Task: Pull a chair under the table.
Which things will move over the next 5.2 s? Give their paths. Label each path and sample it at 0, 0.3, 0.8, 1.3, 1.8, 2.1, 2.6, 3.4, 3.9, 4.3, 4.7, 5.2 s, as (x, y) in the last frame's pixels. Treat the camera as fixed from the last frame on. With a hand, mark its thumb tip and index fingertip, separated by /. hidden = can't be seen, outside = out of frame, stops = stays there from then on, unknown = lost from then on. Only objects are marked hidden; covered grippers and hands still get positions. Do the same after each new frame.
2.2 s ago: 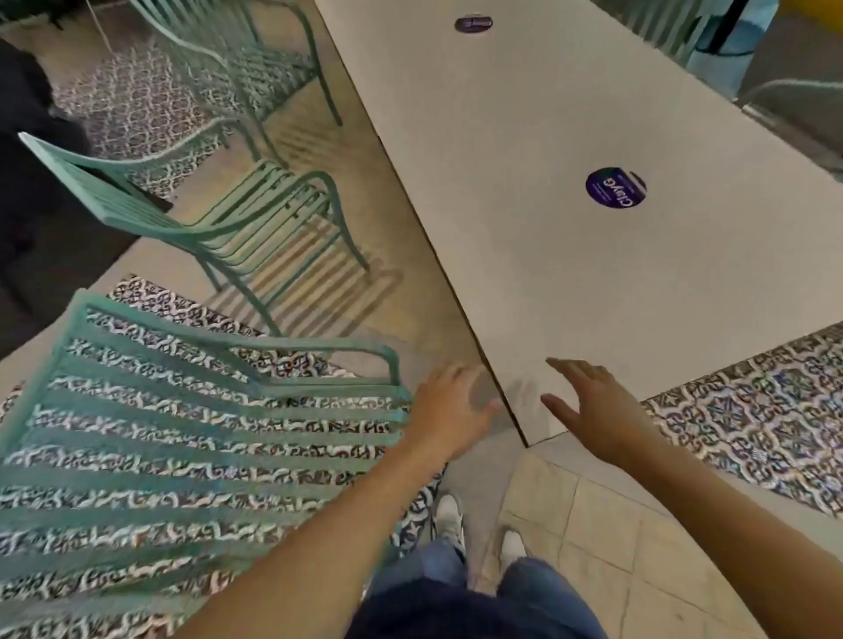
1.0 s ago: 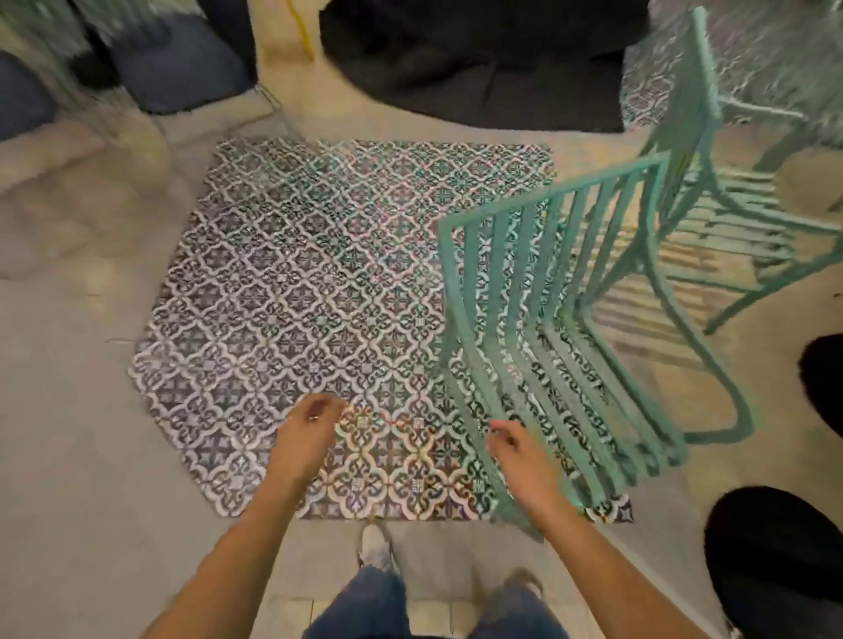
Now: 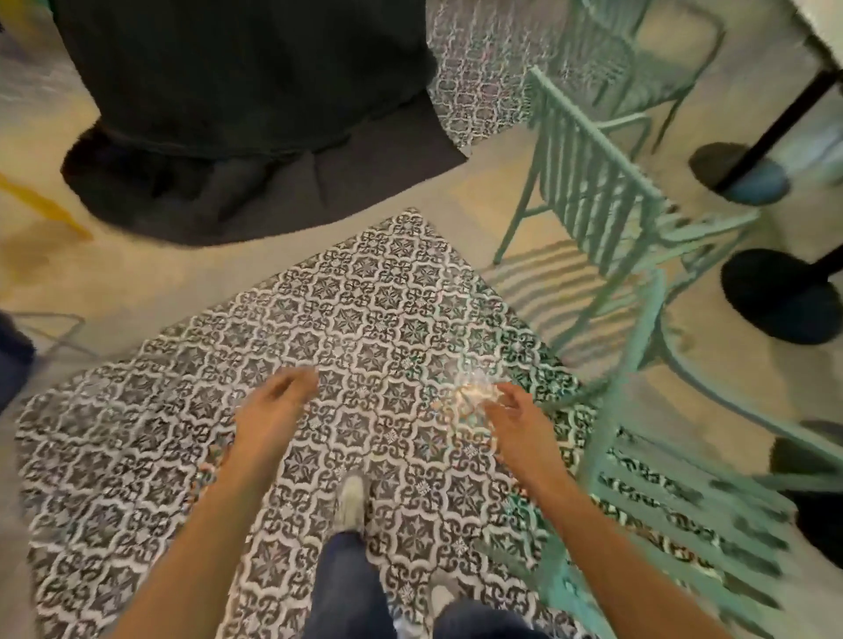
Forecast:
green slatted metal armchair: (659, 487) (659, 487) (659, 487) (647, 491) (644, 493) (642, 492) (665, 472) (688, 415) (693, 418) (708, 421) (746, 443) (786, 458)
left hand: (318, 369)/(316, 367) (389, 245)/(391, 250) (568, 239)/(571, 239) (660, 289)/(649, 302) (677, 309)/(653, 322) (665, 317)/(654, 323) (675, 295)/(665, 301) (686, 256)/(687, 256) (678, 263)/(678, 267) (710, 268)/(688, 274) (757, 298)/(747, 293) (819, 322)/(805, 316)
right hand: (486, 398)/(495, 381) (501, 343)/(516, 336) (607, 324)/(619, 328) (680, 403)/(681, 413) (599, 560)/(583, 559) (594, 539)/(590, 530) (645, 543)/(631, 547) (728, 473)/(707, 488) (694, 404)/(732, 430) (728, 432)/(756, 447) (783, 477)/(801, 488) outside

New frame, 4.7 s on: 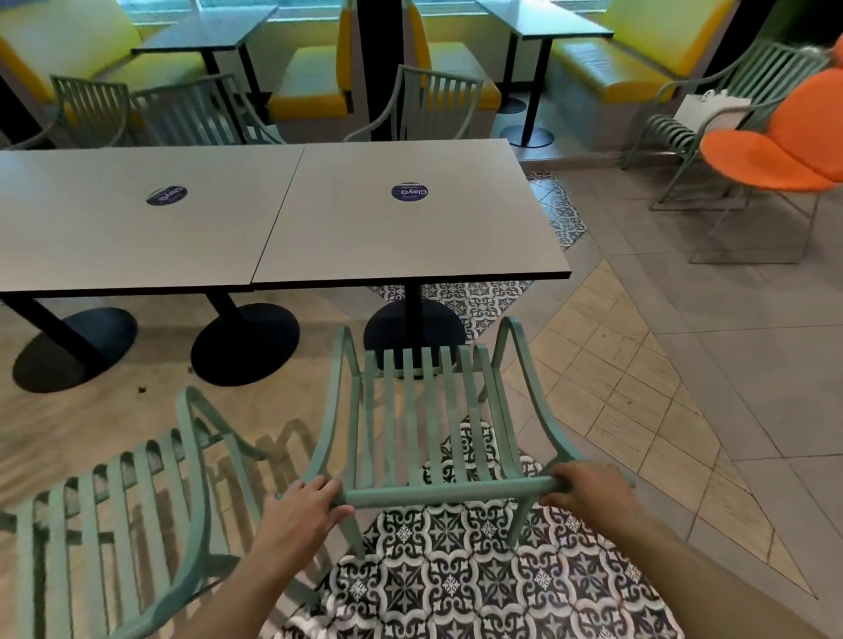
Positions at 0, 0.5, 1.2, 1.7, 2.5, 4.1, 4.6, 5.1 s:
green slatted metal armchair: (428, 435) (434, 402) (430, 376) (439, 372) stops
green slatted metal armchair: (112, 540) (112, 540) (112, 540) (112, 540) (112, 540) (173, 571) (167, 552) (166, 511)
left hand: (355, 502)/(338, 500) (377, 441)/(361, 440) (378, 393)/(363, 393) (388, 388)/(375, 388) (301, 416)/(297, 416) outside outside outside
right hand: (537, 501)/(542, 488) (540, 438)/(546, 431) (528, 397)/(537, 391) (536, 387)/(542, 381) (452, 412)/(450, 391) (140, 602)/(158, 608) (115, 590)/(113, 589) (122, 521)/(136, 529)

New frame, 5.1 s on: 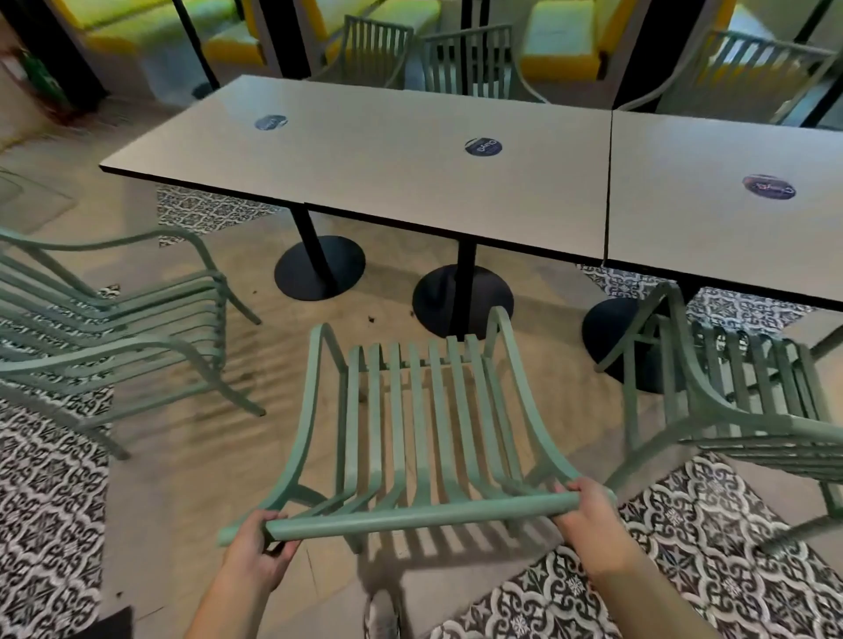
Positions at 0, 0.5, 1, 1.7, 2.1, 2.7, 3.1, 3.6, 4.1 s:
green slatted metal armchair: (415, 441) (403, 399) (400, 395) (380, 396) (393, 375) (418, 345) (417, 333) (409, 327) (411, 327)
left hand: (284, 513)/(286, 517) (263, 414)/(272, 421) (296, 437)/(299, 427) (255, 425)/(243, 423) (278, 385)/(269, 384) (320, 335)/(318, 337) (315, 316)/(307, 317) (302, 303)/(298, 306) (304, 300)/(304, 305)
right hand: (558, 478)/(551, 487) (519, 443)/(532, 455) (447, 456)/(474, 445) (403, 449)/(424, 451) (410, 407)/(430, 420) (449, 352)/(461, 365) (431, 327)/(444, 345) (409, 317)/(427, 332) (409, 317)/(427, 325)

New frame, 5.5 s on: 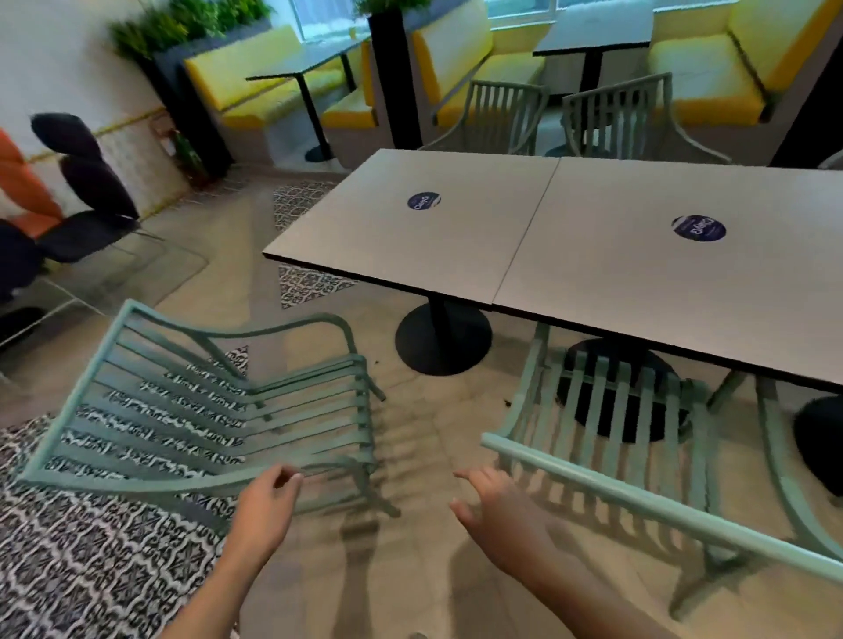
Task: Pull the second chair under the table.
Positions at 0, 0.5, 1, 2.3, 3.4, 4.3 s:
green slatted metal armchair: (237, 422) (237, 422) (237, 422) (213, 409) (209, 444) (214, 453)
left hand: (300, 478)/(304, 480) outside/(2, 491) outside (90, 352)/(116, 347) (53, 454)/(86, 439) (87, 434)/(103, 439)
right hand: (451, 493)/(452, 467) (167, 459)/(183, 451) (48, 420)/(58, 421) (54, 410)/(86, 404) (81, 519)/(114, 510) (158, 559)/(172, 569)

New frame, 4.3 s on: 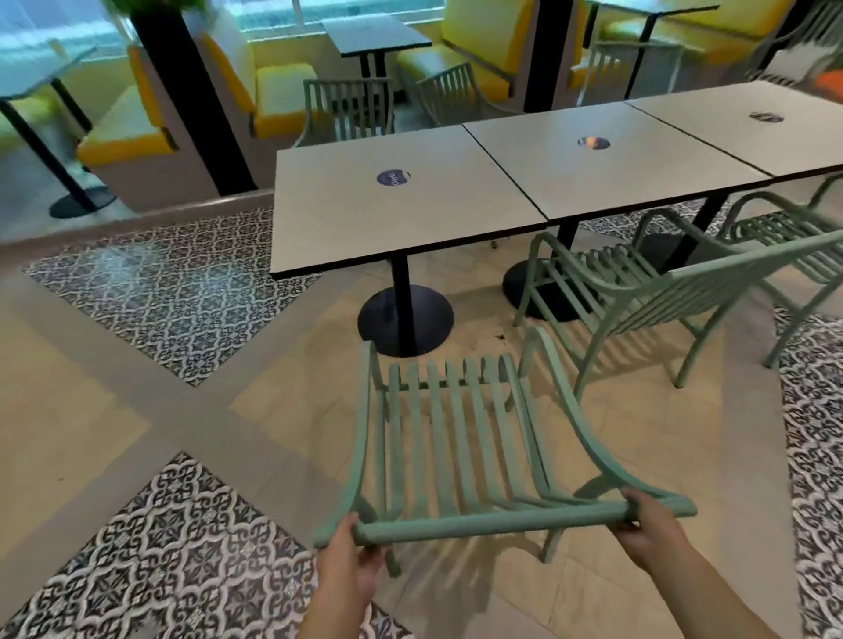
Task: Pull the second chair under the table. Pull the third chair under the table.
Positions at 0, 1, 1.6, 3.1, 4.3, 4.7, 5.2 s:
green slatted metal armchair: (454, 455) (436, 351) (410, 313) (398, 309) stops
left hand: (360, 511)/(363, 514) (356, 381)/(354, 382) (340, 329)/(335, 336) (248, 323)/(254, 321) (82, 150)/(84, 149) (108, 111)/(112, 112) (152, 68)/(155, 69)
right hand: (618, 488)/(623, 494) (543, 343)/(561, 347) (505, 300)/(523, 306) (384, 272)/(385, 266) (167, 158)/(175, 160) (190, 111)/(198, 116) (220, 79)/(223, 83)

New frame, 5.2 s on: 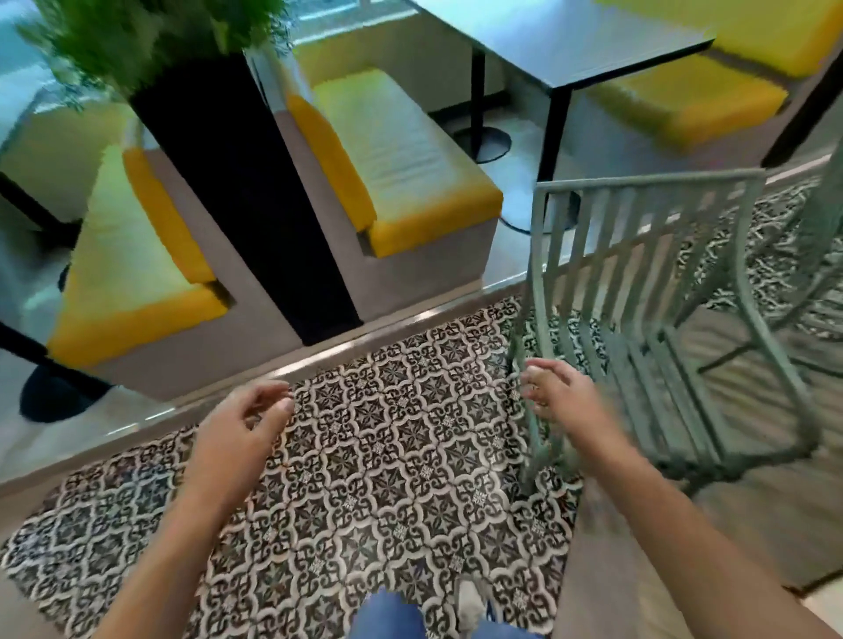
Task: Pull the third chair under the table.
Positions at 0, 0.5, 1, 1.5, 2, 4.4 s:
green slatted metal armchair: (645, 336) (645, 336) (645, 336) (645, 336) (645, 336) (710, 338)
left hand: (298, 400)/(299, 384) (364, 168)/(371, 170) (511, 87)/(514, 91) (669, 109)/(669, 115) (723, 144)/(717, 150) (771, 201)/(774, 198)
right hand: (527, 372)/(519, 366) (484, 202)/(478, 209) (587, 154)/(587, 158) (659, 166)/(663, 182) (659, 178)/(659, 195) (653, 251)/(647, 262)

